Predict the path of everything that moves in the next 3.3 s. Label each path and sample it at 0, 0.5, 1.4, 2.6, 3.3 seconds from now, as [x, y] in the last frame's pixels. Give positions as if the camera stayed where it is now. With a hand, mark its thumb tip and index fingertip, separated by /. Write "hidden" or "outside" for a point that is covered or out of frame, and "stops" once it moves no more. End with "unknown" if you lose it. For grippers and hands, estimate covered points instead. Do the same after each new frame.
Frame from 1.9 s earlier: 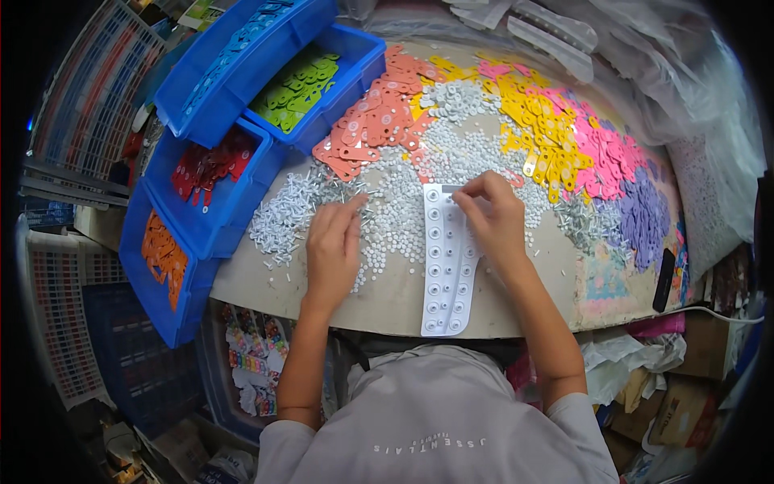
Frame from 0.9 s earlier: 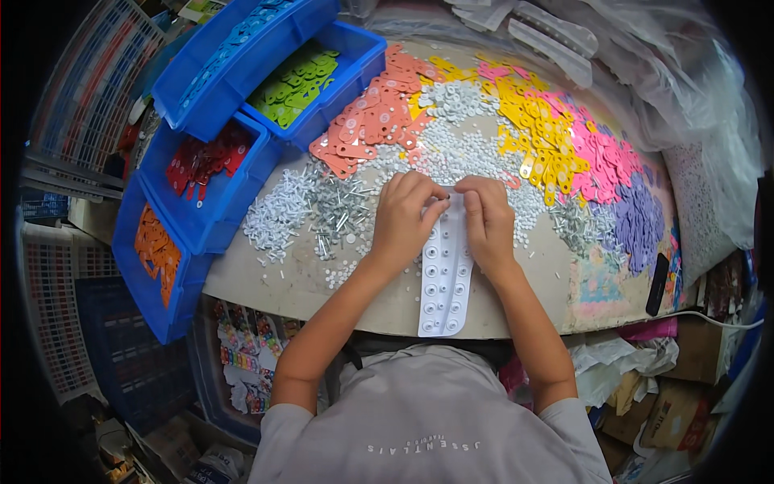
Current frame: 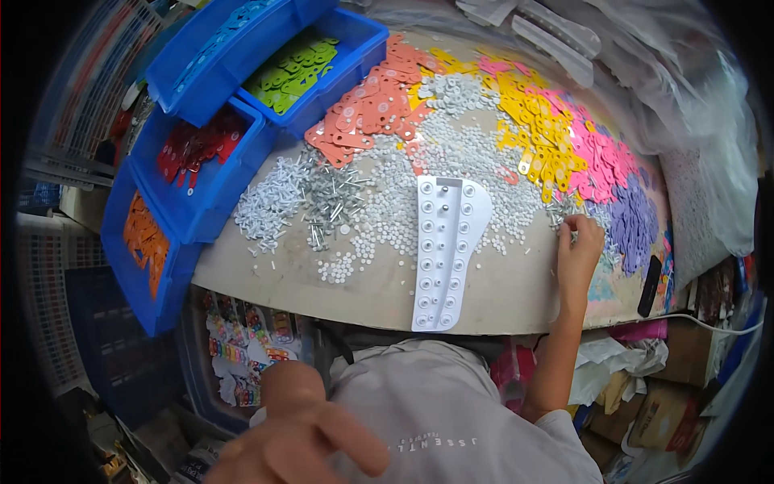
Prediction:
left hand: outside outside [344, 209]/[345, 201] [414, 235]/[411, 225] [439, 249]/[436, 242]
right hand: [564, 225]/[568, 223] [554, 221]/[561, 224] [555, 211]/[557, 207] [547, 221]/[547, 210] [560, 223]/[559, 218]

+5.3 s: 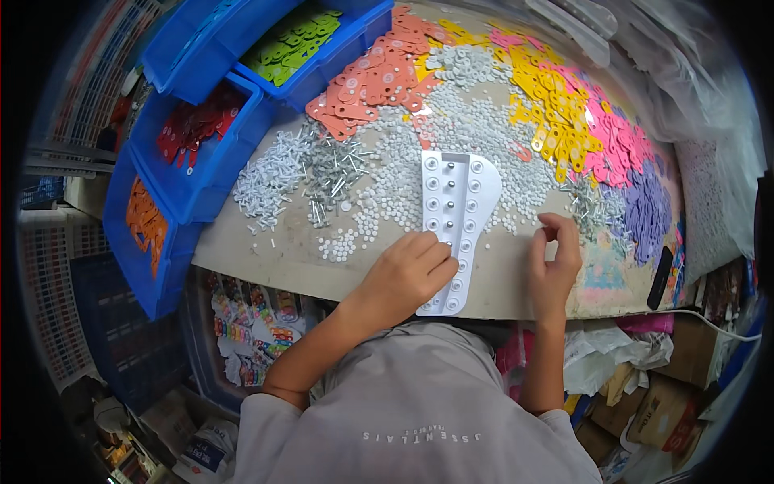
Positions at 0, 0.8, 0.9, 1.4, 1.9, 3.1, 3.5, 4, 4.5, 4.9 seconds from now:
left hand: [439, 276]/[448, 264] [352, 185]/[348, 183] [353, 186]/[349, 183] [393, 244]/[389, 232] [437, 304]/[439, 298] [424, 240]/[409, 204] [438, 241]/[425, 203] [367, 166]/[370, 153] [334, 185]/[335, 176] [347, 215]/[344, 208]
right hand: [545, 233]/[546, 218] [456, 286]/[459, 276] [454, 286]/[454, 277] [472, 289]/[458, 278] [471, 284]/[458, 271] [535, 228]/[537, 221] [548, 163]/[549, 155] [488, 137]/[488, 123] [487, 105]/[484, 92] [479, 68]/[476, 58]

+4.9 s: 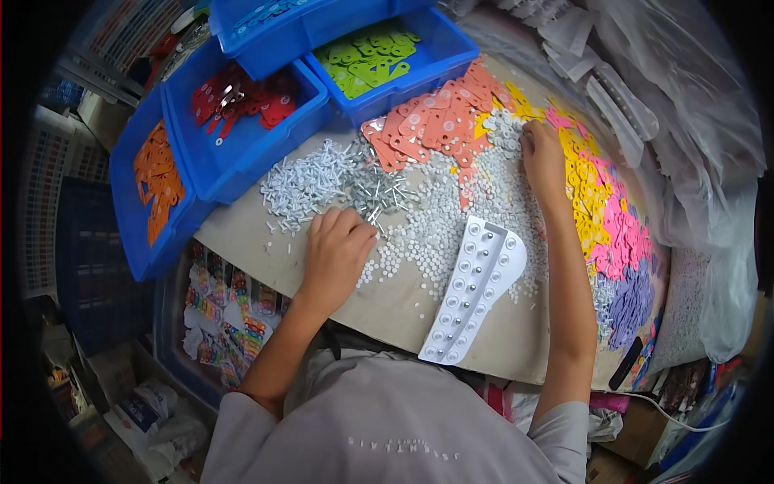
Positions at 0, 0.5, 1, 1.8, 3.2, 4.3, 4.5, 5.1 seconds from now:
left hand: [370, 242]/[371, 235] [372, 240]/[373, 234] [407, 241]/[411, 229] [470, 240]/[472, 234] [508, 203]/[507, 196] [468, 247]/[466, 241] [469, 247]/[463, 240] [467, 237]/[471, 231]
right hand: [527, 139]/[527, 128] [519, 171]/[524, 168] [537, 186]/[537, 178] [521, 249]/[519, 244] [509, 243]/[511, 241] [507, 262]/[509, 257] stops

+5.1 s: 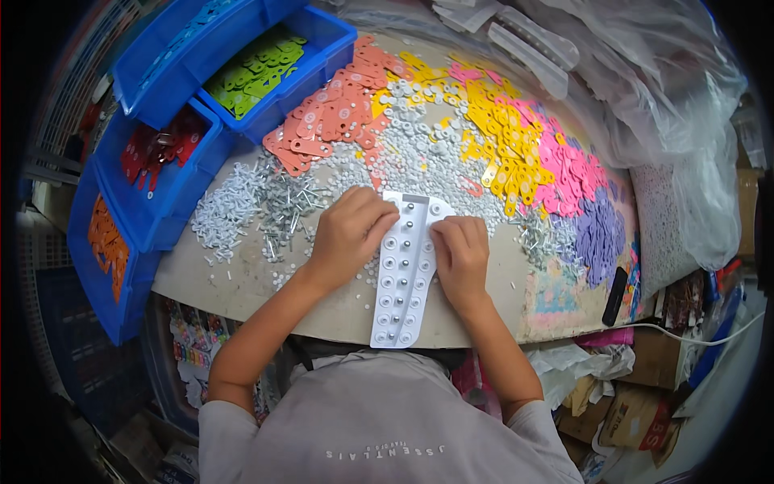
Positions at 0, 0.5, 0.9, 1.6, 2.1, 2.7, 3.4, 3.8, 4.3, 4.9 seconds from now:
left hand: [389, 217]/[391, 210] [417, 144]/[419, 139] [421, 145]/[419, 141] [393, 249]/[392, 242] [388, 250]/[388, 243] [390, 248]/[390, 244] [419, 137]/[421, 135] [427, 149]/[426, 144] [378, 208]/[379, 200] [393, 267]/[391, 260]
right hand: [439, 232]/[441, 227] [470, 173]/[472, 167] [444, 154]/[443, 148] [435, 251]/[435, 244] [433, 251]/[434, 245] [461, 161]/[463, 157] [446, 155]/[449, 150] [467, 207]/[467, 203] [434, 267]/[435, 263] [429, 271]/[432, 264]

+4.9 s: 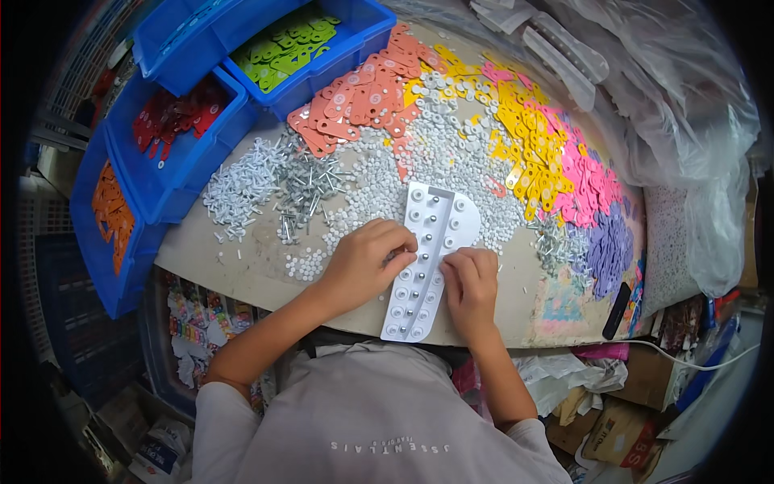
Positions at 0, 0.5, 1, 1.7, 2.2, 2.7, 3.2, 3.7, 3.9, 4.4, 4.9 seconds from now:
left hand: [410, 259]/[409, 252] [413, 263]/[407, 254] [404, 261]/[407, 254] [407, 253]/[410, 241] [412, 256]/[413, 240] [399, 287]/[398, 278] [363, 248]/[359, 239] [404, 277]/[402, 272] [403, 275]/[402, 269] [407, 278]/[405, 270] [405, 282]/[407, 271]
right hand: [445, 267]/[450, 259] [466, 257]/[467, 254] [490, 162]/[492, 156] [468, 148]/[466, 141] [465, 220]/[465, 213] [413, 282]/[411, 276] [448, 279]/[451, 275] [440, 280]/[448, 276] [436, 280]/[446, 278] [434, 280]/[444, 278] [439, 286]/[440, 276]

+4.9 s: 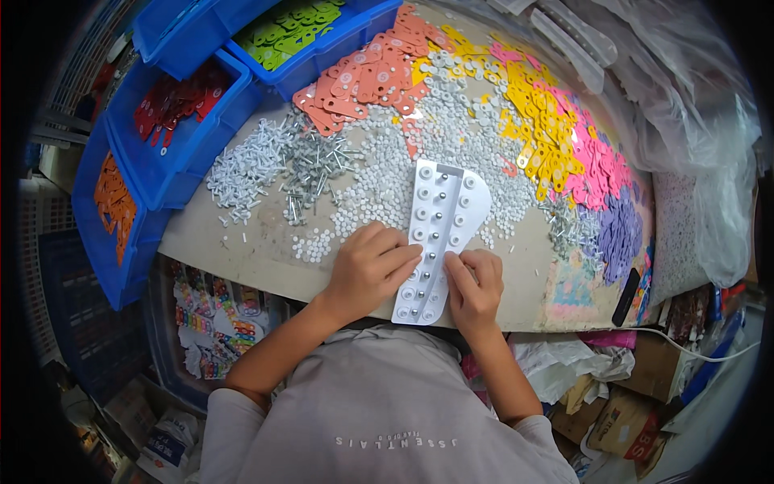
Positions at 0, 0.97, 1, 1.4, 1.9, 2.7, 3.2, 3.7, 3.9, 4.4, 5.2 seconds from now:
left hand: [415, 263]/[418, 252] [368, 223]/[375, 209] [369, 223]/[376, 209] [371, 222]/[375, 215] [375, 219]/[378, 212] [381, 231]/[382, 218] [392, 272]/[391, 265] [411, 276]/[413, 271] [413, 275]/[413, 267] [397, 270]/[398, 252] [391, 254]/[395, 244]
right hand: [450, 267]/[451, 257] [513, 211]/[516, 206] [517, 197]/[520, 191] [488, 129]/[493, 127] [503, 141]/[505, 136] [501, 154]/[503, 151] [445, 282]/[449, 274] [439, 281]/[447, 278] [437, 278]/[447, 275] [488, 226]/[493, 222] [501, 115]/[502, 113]

